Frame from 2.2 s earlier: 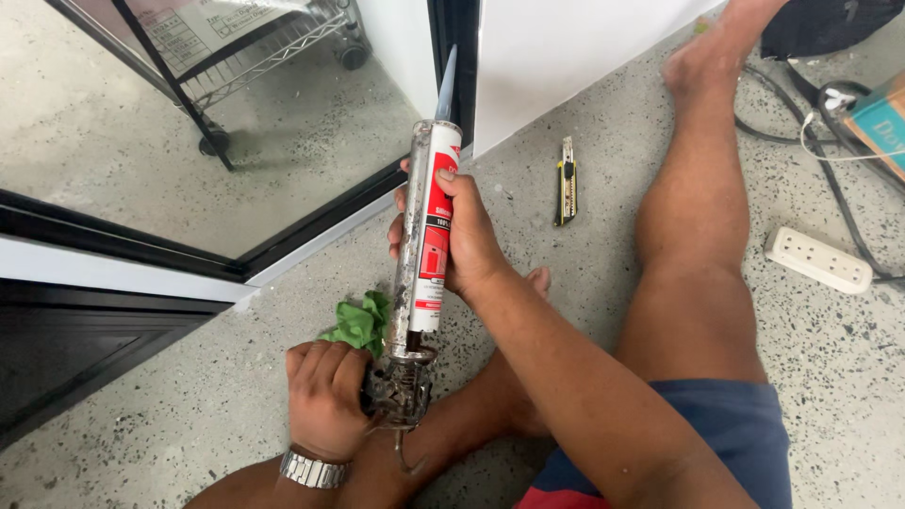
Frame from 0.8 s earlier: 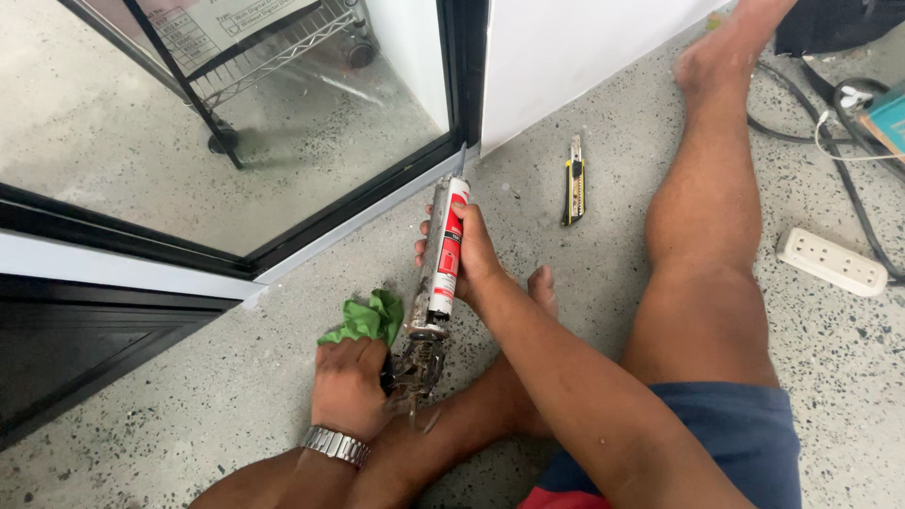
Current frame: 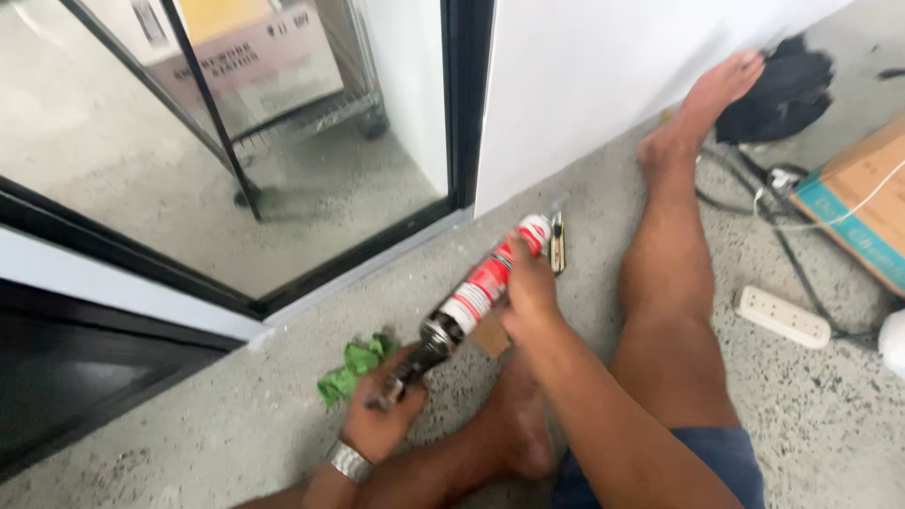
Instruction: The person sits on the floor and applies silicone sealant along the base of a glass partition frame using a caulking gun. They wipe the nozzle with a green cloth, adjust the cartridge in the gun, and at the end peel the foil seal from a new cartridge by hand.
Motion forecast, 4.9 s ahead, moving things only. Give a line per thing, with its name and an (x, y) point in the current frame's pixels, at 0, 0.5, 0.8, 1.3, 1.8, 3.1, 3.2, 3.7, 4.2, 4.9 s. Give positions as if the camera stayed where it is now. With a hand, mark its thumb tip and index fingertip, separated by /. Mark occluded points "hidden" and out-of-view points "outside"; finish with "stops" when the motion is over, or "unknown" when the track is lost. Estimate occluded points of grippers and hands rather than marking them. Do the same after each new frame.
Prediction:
caulking gun with red and white sealant cartridge: (470, 303) (597, 323) (578, 346) (510, 390) (467, 402) (465, 402) (465, 402) (463, 404) (462, 407) (455, 421)
green cloth: (353, 368) (378, 354) (366, 302) (372, 244) (324, 332) (325, 343) (325, 342) (321, 345) (327, 338) (350, 325)
left hand: (431, 388)/(421, 344) (373, 388)/(374, 349) (355, 312)/(351, 296) (347, 258)/(352, 225) (305, 335)/(307, 317) (301, 346)/(303, 331) (301, 346)/(301, 329) (301, 349)/(300, 331) (304, 348)/(307, 333) (315, 349)/(319, 321)
right hand: (516, 231)/(506, 243) (611, 215)/(562, 203) (552, 302)/(534, 243) (462, 388)/(452, 314) (494, 181)/(465, 85) unknown

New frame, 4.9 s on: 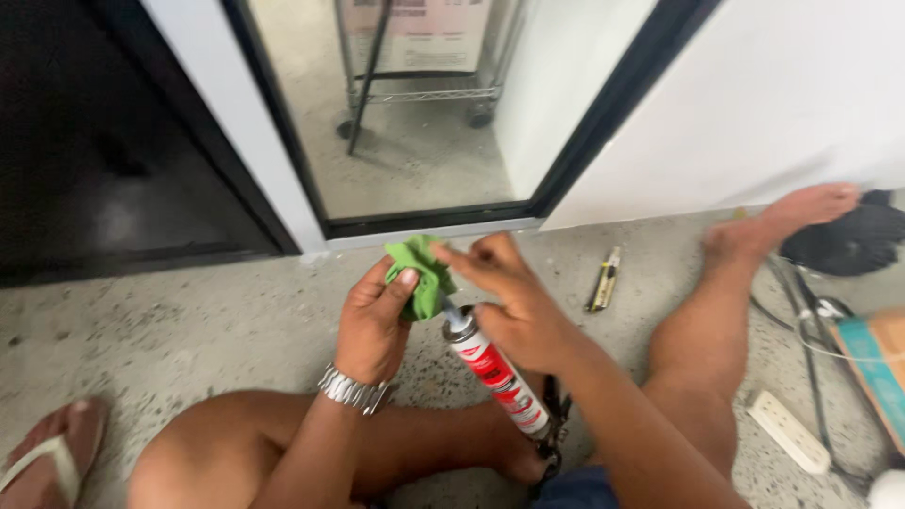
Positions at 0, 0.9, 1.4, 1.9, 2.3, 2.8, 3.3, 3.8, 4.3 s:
caulking gun with red and white sealant cartridge: (506, 386) (517, 380) (509, 368) (502, 377) (499, 384) (501, 387) (505, 391) (512, 384) (482, 381)
green cloth: (420, 274) (374, 288) (369, 286) (367, 286) (365, 287) (362, 289) (361, 289) (374, 284) (390, 279)
left hand: (408, 275)/(419, 253) (362, 282)/(368, 265) (355, 278)/(361, 263) (355, 279)/(361, 266) (351, 278)/(358, 265) (352, 279)/(358, 265) (353, 280)/(358, 266) (362, 272)/(366, 259) (376, 274)/(386, 256)
right hand: (486, 313)/(435, 251) (503, 238)/(525, 224) (509, 224)/(527, 214) (550, 166)/(553, 165) (673, 20)/(659, 25) outside outside (856, 161)/(895, 145) (473, 310)/(431, 251)

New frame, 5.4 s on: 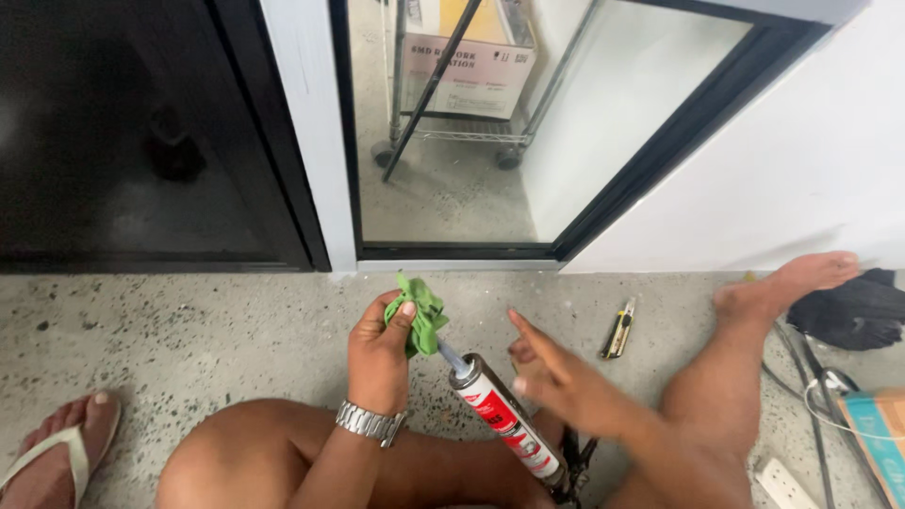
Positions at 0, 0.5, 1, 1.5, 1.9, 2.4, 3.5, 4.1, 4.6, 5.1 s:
caulking gun with red and white sealant cartridge: (512, 427) (516, 424) (502, 421) (508, 438) (508, 438) (508, 438) (508, 438) (508, 438) (508, 438) (548, 386)
green cloth: (419, 314) (423, 325) (361, 309) (447, 337) (458, 357) (461, 344) (460, 371) (450, 375) (354, 316) (343, 327)
left hand: (409, 306)/(414, 292) (411, 315)/(413, 301) (343, 298)/(339, 286) (442, 333)/(443, 321) (445, 343)/(450, 334) (439, 330)/(442, 316) (441, 359)/(446, 345) (438, 369)/(442, 351) (332, 315)/(329, 292) (328, 327)/(323, 303)
right hand: (507, 387)/(504, 314) (482, 426)/(499, 340) (462, 428)/(483, 351) (473, 414)/(505, 334) (488, 425)/(484, 358) (575, 365)/(586, 316) (530, 288)/(522, 264) (498, 431)/(474, 374) (602, 479)/(572, 437) (645, 450)/(632, 408)

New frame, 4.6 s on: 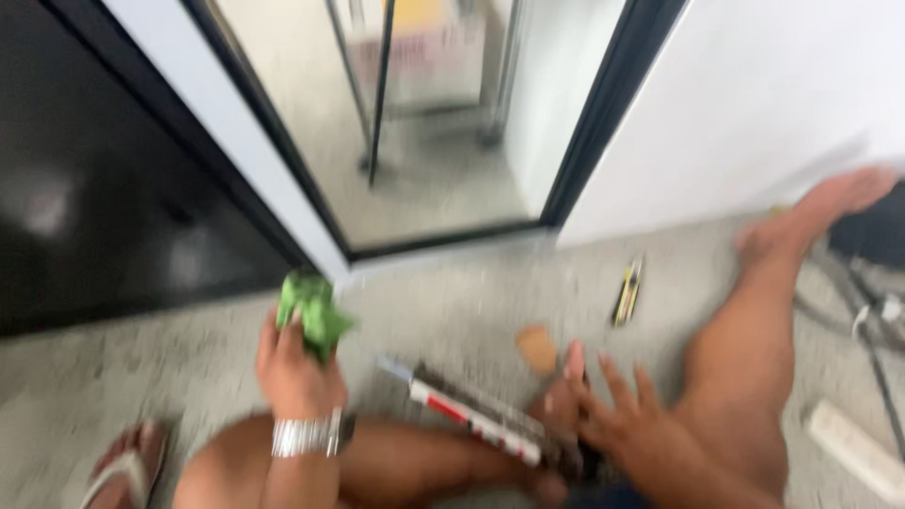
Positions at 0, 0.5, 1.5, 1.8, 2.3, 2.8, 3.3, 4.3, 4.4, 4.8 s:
caulking gun with red and white sealant cartridge: (481, 421) (513, 352) hidden hidden (694, 321) outside outside outside outside outside
green cloth: (312, 312) (312, 325) (364, 219) (348, 233) (446, 342) hidden hidden hidden hidden hidden
left hand: (297, 315)/(292, 294) (302, 328)/(296, 306) (353, 214)/(359, 177) (330, 229)/(338, 211) (444, 313)/(443, 283) (824, 68)/(799, 36) (827, 40)/(763, 10) (817, 42)/(773, 15) stops
right hand: (604, 442)/(564, 402) (644, 406)/(619, 364) unknown

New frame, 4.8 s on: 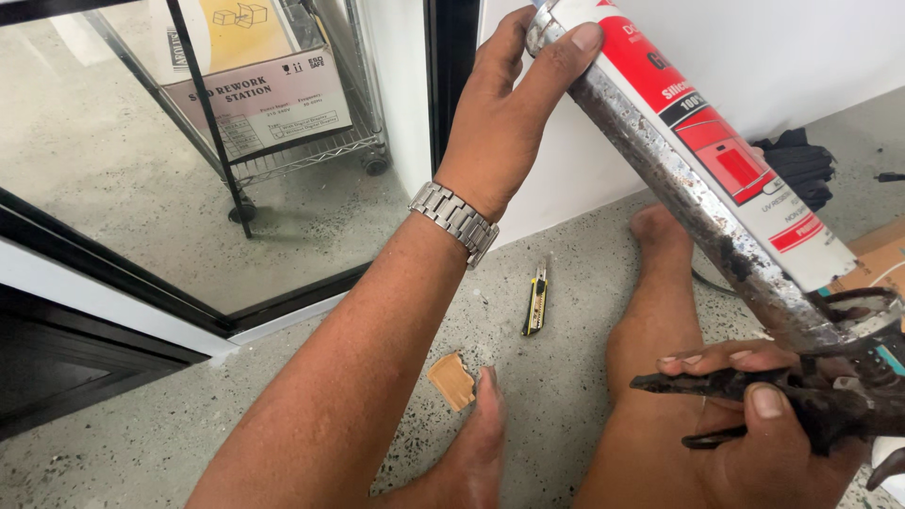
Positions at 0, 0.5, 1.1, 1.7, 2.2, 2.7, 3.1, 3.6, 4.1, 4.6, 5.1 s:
caulking gun with red and white sealant cartridge: (704, 167) (699, 165) (688, 174) (678, 181) (674, 179) (667, 181) (657, 182) (650, 187) (618, 199) (363, 383) (236, 428)
left hand: (586, 39)/(559, 10) (576, 51)/(552, 6) (573, 48)/(562, 13) (566, 51)/(562, 17) (564, 46)/(564, 19) (555, 48)/(556, 10) (544, 49)/(545, 4) (537, 49)/(539, 7) (494, 80)/(474, 42) (214, 379)/(249, 353) (71, 438)/(120, 401)
right hand: (754, 398)/(747, 367) (744, 400)/(737, 377) (728, 412)/(721, 383) (713, 405)/(703, 386) (712, 403)/(705, 385) (705, 401)/(697, 383) (700, 396)/(690, 379) (691, 396)/(697, 375) (695, 406)/(676, 372) (566, 341)/(524, 319) (474, 399)/(476, 372)

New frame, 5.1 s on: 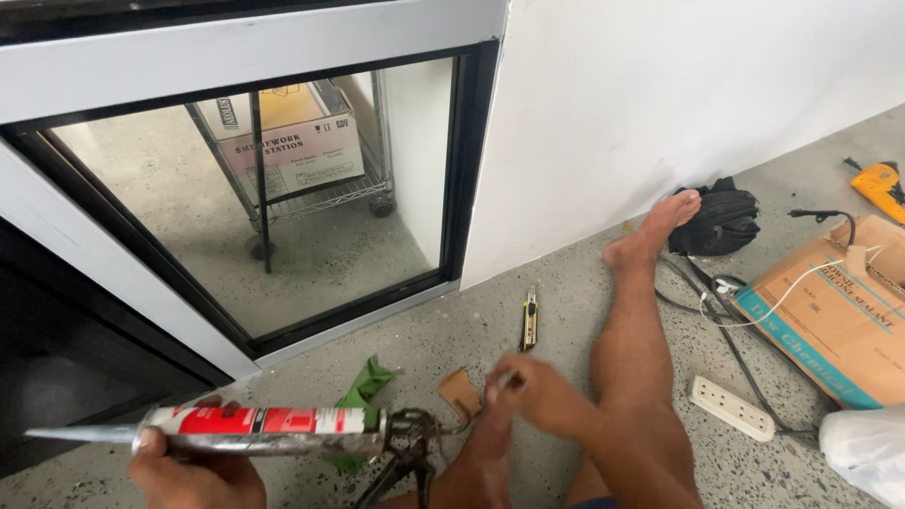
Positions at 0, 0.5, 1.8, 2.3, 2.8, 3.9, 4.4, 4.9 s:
caulking gun with red and white sealant cartridge: (283, 430) (325, 454) (331, 452) (333, 452) (334, 453) (212, 487) (307, 469) (386, 462)
green cloth: (362, 396) (362, 396) (362, 396) (362, 396) (362, 396) (333, 422) (354, 422) (419, 336)
left hand: (150, 433)/(185, 405) (217, 424)/(239, 403) (229, 424)/(241, 409) (233, 422)/(242, 408) (233, 423)/(241, 407) (72, 463)/(135, 420) (228, 426)/(260, 380) (370, 435)/(382, 390)
right hand: (490, 395)/(488, 376) (452, 160)/(463, 116) (451, 141)/(464, 89) (452, 142)/(466, 87) (447, 144)/(460, 91) (361, 437)/(339, 401) (398, 403)/(397, 401) (449, 321)/(445, 314)

